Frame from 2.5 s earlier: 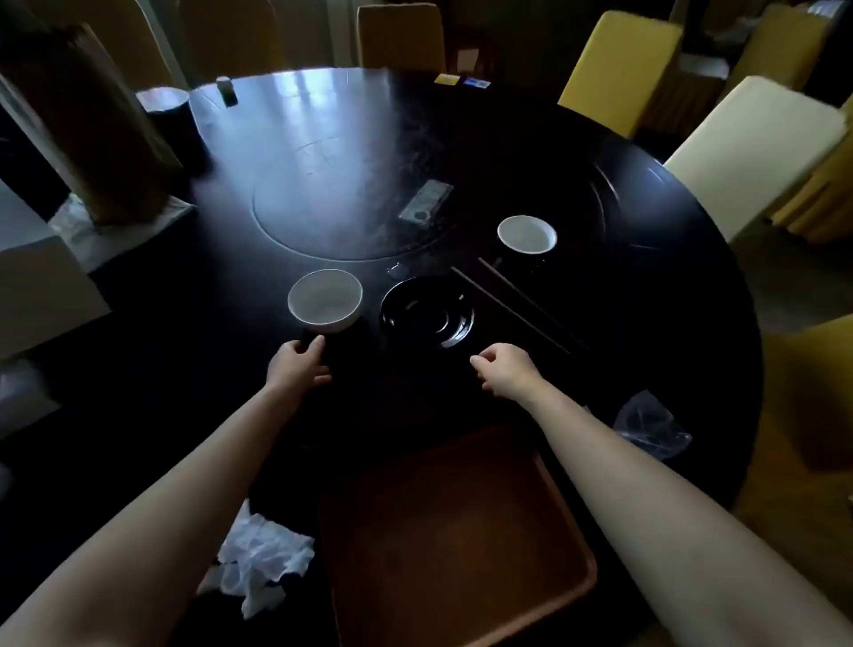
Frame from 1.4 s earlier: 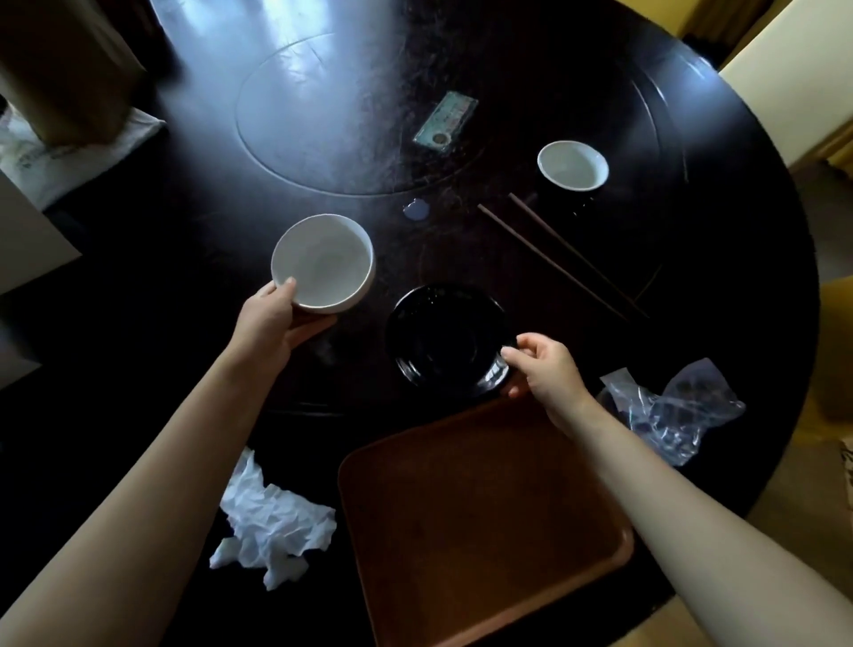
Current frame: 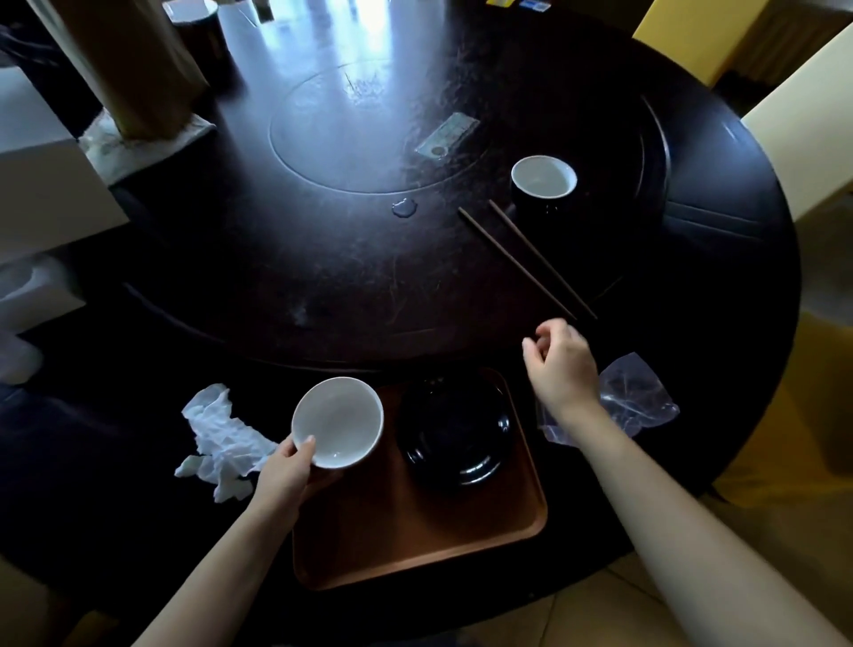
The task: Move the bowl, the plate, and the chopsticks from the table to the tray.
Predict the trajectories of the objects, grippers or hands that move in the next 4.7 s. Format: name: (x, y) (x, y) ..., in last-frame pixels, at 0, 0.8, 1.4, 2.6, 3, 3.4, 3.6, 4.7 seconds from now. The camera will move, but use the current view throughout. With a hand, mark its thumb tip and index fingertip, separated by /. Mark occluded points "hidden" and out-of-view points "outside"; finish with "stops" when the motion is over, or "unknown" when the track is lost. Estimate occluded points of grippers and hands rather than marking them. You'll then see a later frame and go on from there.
pair of brown chopsticks: (529, 261) (533, 262) (458, 288) (395, 327) (343, 371) (328, 407) (335, 417) (367, 379)
black mug with white interior: (542, 187) (542, 187) (542, 187) (503, 224) (462, 353) (451, 422) (453, 421) (440, 431)
left hand: (313, 436)/(318, 428) (388, 342)/(394, 326) (439, 256)/(450, 251) (373, 295)/(379, 288) (321, 347)/(322, 339) (304, 381)/(306, 376) (306, 387)/(316, 383) (351, 371)/(364, 362)
right hand: (527, 339)/(540, 330) (557, 299)/(565, 283) (503, 274)/(509, 287) (530, 252)/(530, 276) (506, 369)/(511, 387) (496, 432)/(510, 448) (499, 432)/(515, 448) (387, 389)/(389, 392)

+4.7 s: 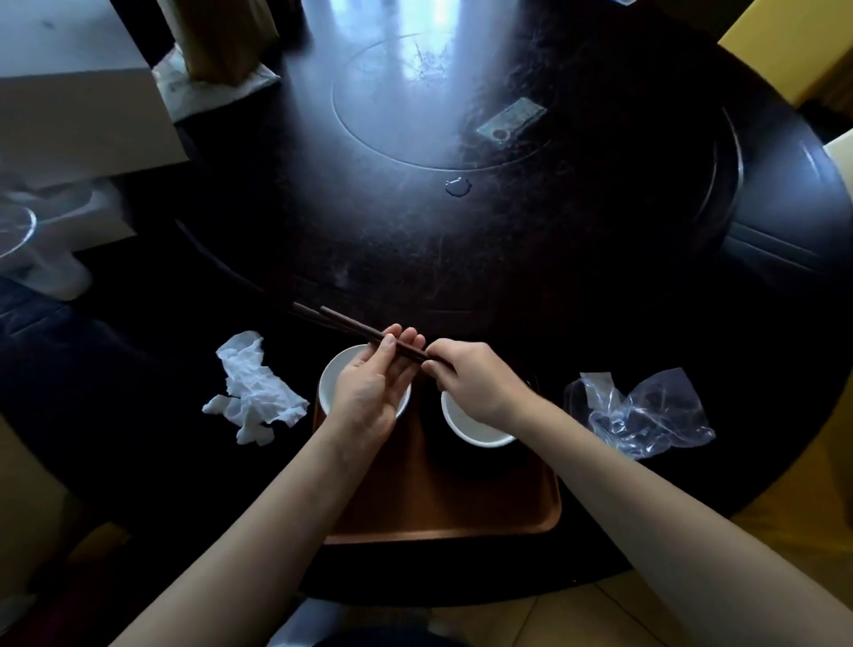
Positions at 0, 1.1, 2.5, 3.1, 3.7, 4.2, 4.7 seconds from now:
white bowl: (360, 383) (359, 419) (357, 423) (357, 423) (357, 423) (357, 422) (365, 407)
pair of brown chopsticks: (404, 348) (490, 349) (456, 364) (443, 366) (440, 369) (432, 370) hidden
left hand: (391, 337)/(406, 330) (329, 384)/(338, 372) (363, 356)/(365, 356) (359, 352)/(354, 363) (357, 353)/(348, 361) (329, 384)/(336, 379) (336, 373)/(338, 370)
right hand: (425, 361)/(425, 364) (475, 344)/(473, 345) (447, 365)/(441, 351) (533, 376)/(532, 364) (523, 385)/(528, 372) (507, 389)/(510, 386) (512, 375)/(517, 378)

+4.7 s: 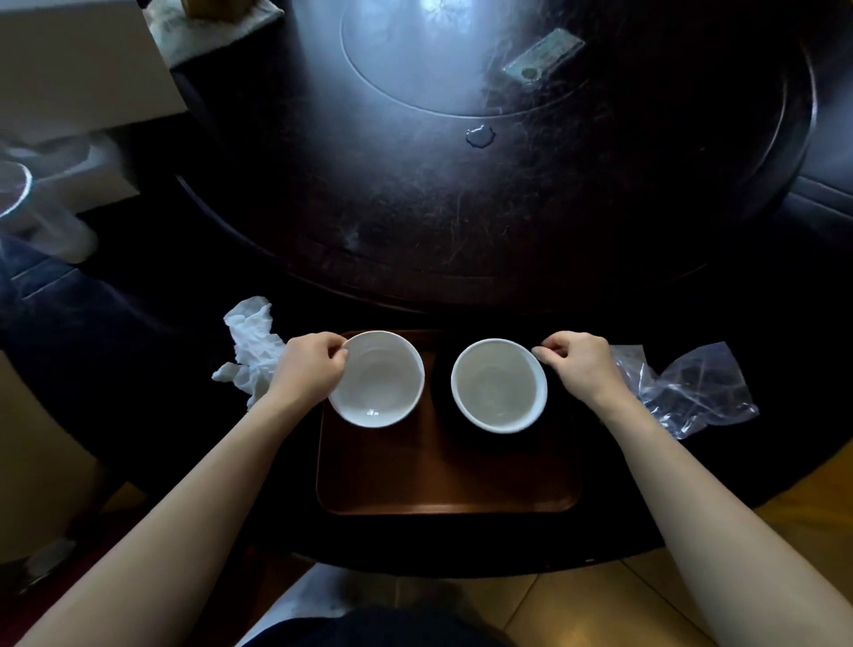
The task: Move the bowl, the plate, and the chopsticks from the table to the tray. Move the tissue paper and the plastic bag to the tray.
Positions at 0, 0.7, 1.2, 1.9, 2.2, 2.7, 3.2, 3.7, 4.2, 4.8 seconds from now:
larger crumpled white tissue: (255, 339) (263, 350) (264, 362) (374, 328) (454, 349) (405, 463) (418, 477) (422, 484) (421, 474) (399, 486)
smaller crumpled white tissue: (235, 378) hidden hidden hidden hidden hidden (381, 433) (377, 438) (377, 434) (381, 458)
clear plastic bag: (685, 388) (685, 388) (702, 409) (710, 410) (708, 405) (714, 408) (663, 443) (559, 461) (506, 480) (507, 488)
left hand: (345, 343)/(348, 340) (279, 384)/(290, 351) (272, 379)/(282, 359) (361, 331)/(367, 316) (440, 345)/(447, 338) (414, 479)/(413, 452) (402, 486)/(419, 457) (410, 498)/(429, 453) (395, 501)/(419, 447) (375, 494)/(372, 484)
right hand: (534, 347)/(539, 350) (562, 368)/(564, 367) (602, 386)/(654, 379) (648, 392)/(647, 389) (777, 380)/(776, 391) (680, 421)/(699, 426) (654, 424)/(663, 435) (519, 464)/(532, 464) (483, 485)/(496, 467) (468, 489)/(505, 461)

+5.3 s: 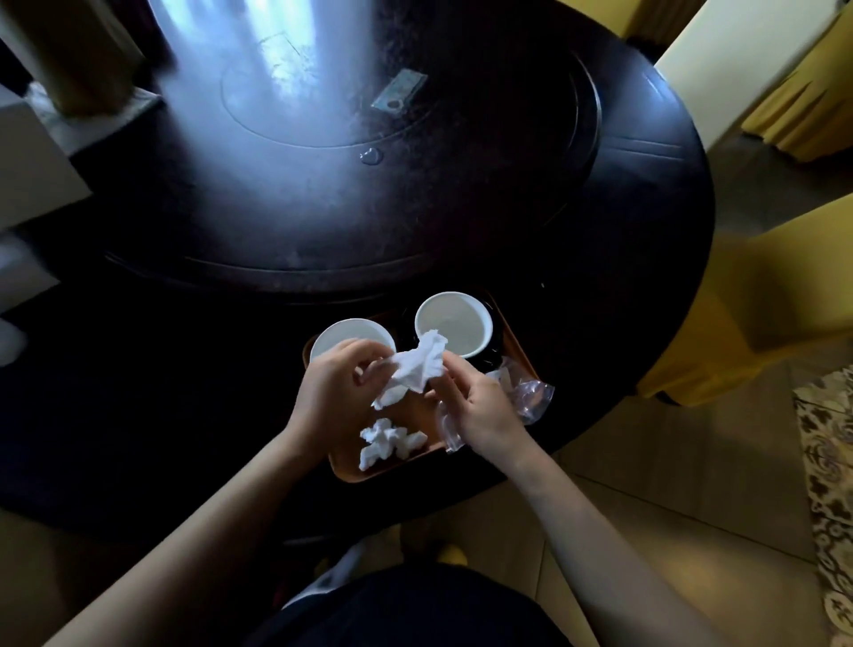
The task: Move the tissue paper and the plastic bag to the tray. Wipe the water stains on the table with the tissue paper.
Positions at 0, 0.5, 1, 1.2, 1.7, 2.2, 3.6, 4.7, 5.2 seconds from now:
larger crumpled white tissue: (412, 368) (399, 270) (388, 186) (386, 158) (401, 118) (366, 142) (362, 162) (340, 168) (377, 140)
left hand: (392, 362)/(389, 361) (380, 242)/(413, 275) (391, 174)/(404, 175) (388, 146)/(395, 159) (317, 173)/(306, 151) (315, 180)/(298, 167) stops
right hand: (428, 367)/(415, 349) (410, 250)/(412, 255) (411, 174)/(401, 169) (385, 153)/(386, 132) (406, 106)/(404, 101) (370, 146)/(366, 143) (363, 151)/(366, 153) (346, 165)/(346, 168) (381, 141)/(380, 141)

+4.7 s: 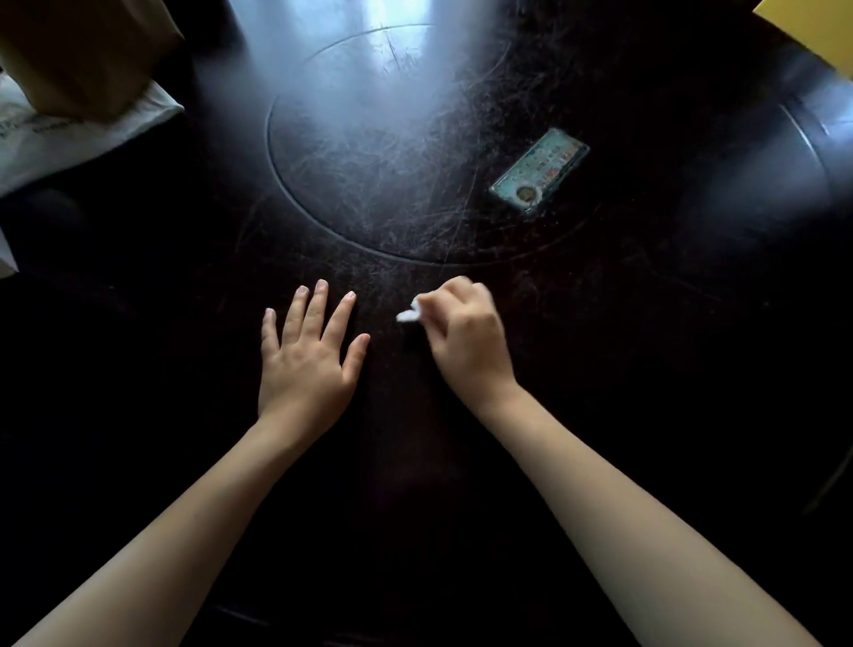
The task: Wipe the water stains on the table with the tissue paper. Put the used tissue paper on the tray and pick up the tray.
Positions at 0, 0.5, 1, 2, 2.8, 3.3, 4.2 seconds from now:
larger crumpled white tissue: (414, 312) (489, 263) (464, 252) (442, 393) (417, 402) (421, 441) outside
left hand: (364, 338)/(344, 291) (363, 338)/(345, 290) (366, 339)/(347, 289) (364, 335)/(347, 290) (357, 333)/(346, 287) (346, 452)/(330, 377) (280, 621)/(271, 534)
right hand: (426, 309)/(426, 312) (495, 268)/(493, 266) (472, 252)/(476, 252) (448, 389)/(442, 385) (424, 404)/(416, 401) (428, 448)/(426, 452) outside

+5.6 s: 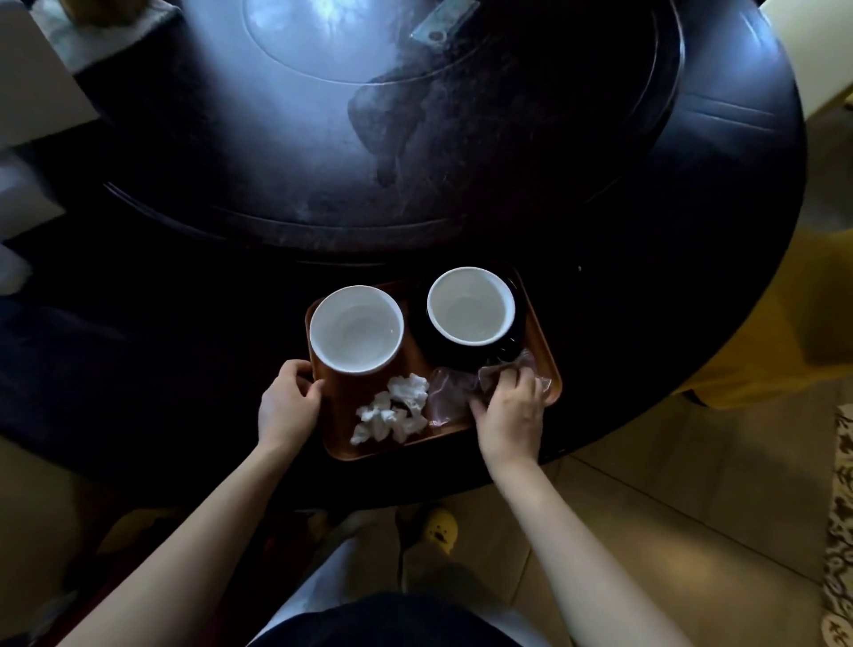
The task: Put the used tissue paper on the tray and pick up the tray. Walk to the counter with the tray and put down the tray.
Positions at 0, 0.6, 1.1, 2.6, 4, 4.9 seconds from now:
white bowl: (356, 330) (356, 330) (356, 330) (471, 220) outside hidden
black plate: (468, 317) (468, 317) (468, 317) (619, 290) outside hidden
black mug with white interior: (471, 308) (471, 308) (471, 308) (644, 259) hidden hidden
larger crumpled white tissue: (408, 392) (408, 392) (408, 392) (494, 331) outside hidden
smaller crumpled white tissue: (384, 422) (384, 422) (384, 422) (446, 351) outside hidden
clear plastic bag: (482, 390) (491, 393) (491, 393) (604, 391) outside hidden
brown tray: (431, 362) (429, 362) (427, 361) (527, 307) outside hidden
left hand: (321, 378)/(315, 368) (322, 368)/(313, 368) (314, 359)/(310, 372) (404, 234)/(421, 238) outside unknown
right hand: (474, 401)/(504, 377) (572, 357)/(566, 350) (536, 319)/(546, 329) (738, 333)/(697, 340) unknown

